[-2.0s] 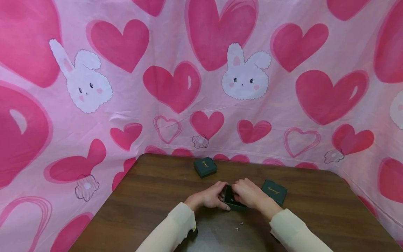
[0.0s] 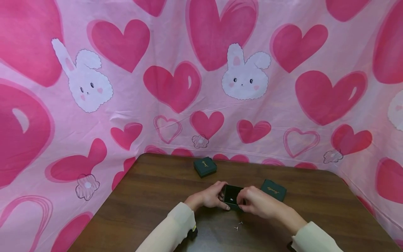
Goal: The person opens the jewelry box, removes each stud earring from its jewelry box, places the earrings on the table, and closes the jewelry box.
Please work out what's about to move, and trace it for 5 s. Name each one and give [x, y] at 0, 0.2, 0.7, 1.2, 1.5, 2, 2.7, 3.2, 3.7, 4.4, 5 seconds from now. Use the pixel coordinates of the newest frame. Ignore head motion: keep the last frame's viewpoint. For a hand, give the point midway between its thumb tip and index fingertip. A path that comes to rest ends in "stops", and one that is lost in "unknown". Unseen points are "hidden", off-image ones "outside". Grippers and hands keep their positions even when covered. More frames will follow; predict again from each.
right hand: [239, 209] [239, 213] [240, 228] [240, 228] [239, 219] [237, 209] [233, 201] stops

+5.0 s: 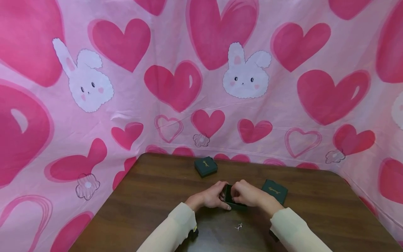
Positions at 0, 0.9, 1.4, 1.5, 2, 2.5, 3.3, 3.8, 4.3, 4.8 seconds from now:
right hand: [233, 201] [240, 204] [244, 203] [245, 204] [246, 212] [247, 222] [253, 221] [263, 208] [267, 199] [270, 193]

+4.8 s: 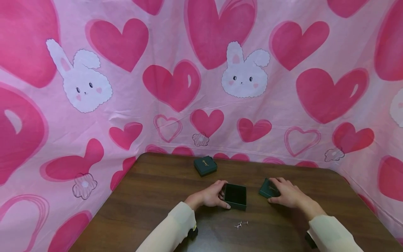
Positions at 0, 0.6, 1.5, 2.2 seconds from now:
dark green jewelry box lid: [271, 190] [269, 188] [253, 193] [236, 193]
right hand: [270, 192] [267, 189] [251, 195] [235, 195]

